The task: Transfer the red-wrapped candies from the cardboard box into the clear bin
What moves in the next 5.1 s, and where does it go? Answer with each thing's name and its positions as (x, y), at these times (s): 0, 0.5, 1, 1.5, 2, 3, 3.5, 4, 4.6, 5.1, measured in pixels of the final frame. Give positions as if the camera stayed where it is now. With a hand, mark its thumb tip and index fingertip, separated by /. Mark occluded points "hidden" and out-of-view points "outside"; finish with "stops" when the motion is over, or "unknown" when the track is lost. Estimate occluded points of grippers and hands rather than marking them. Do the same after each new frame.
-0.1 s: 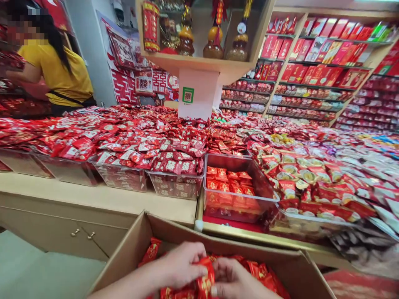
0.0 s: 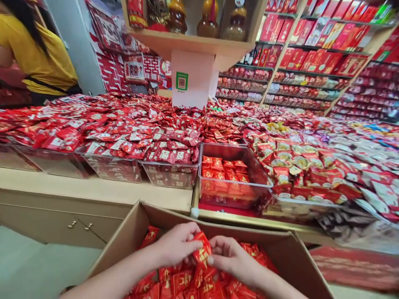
red-wrapped candy with gold lettering: (203, 251) (209, 236) (213, 243) (214, 239) (227, 224) (245, 171) hidden hidden hidden hidden
red-wrapped candy with gold lettering: hidden hidden hidden hidden hidden hidden hidden hidden (208, 255) (213, 248)
left hand: (203, 245)/(201, 245) (214, 256)/(216, 244) (213, 263)/(215, 259) (215, 256)/(219, 229) (224, 234)/(232, 209) (250, 176)/(248, 172) (255, 167)/(249, 166) (186, 256)/(190, 256) (209, 247)/(206, 253) (211, 245)/(210, 234)
right hand: (208, 261)/(206, 254) (213, 248)/(210, 241) (218, 245)/(214, 244) (219, 232)/(214, 240) (240, 213)/(230, 230) unknown

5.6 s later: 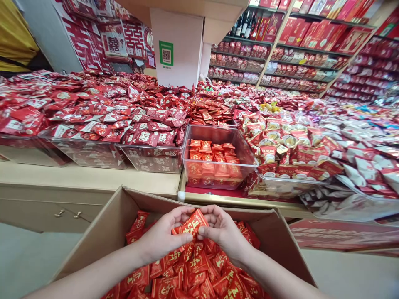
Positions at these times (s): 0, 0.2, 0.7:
left hand: (194, 236)/(195, 211) (194, 241)/(197, 218) (193, 244)/(198, 222)

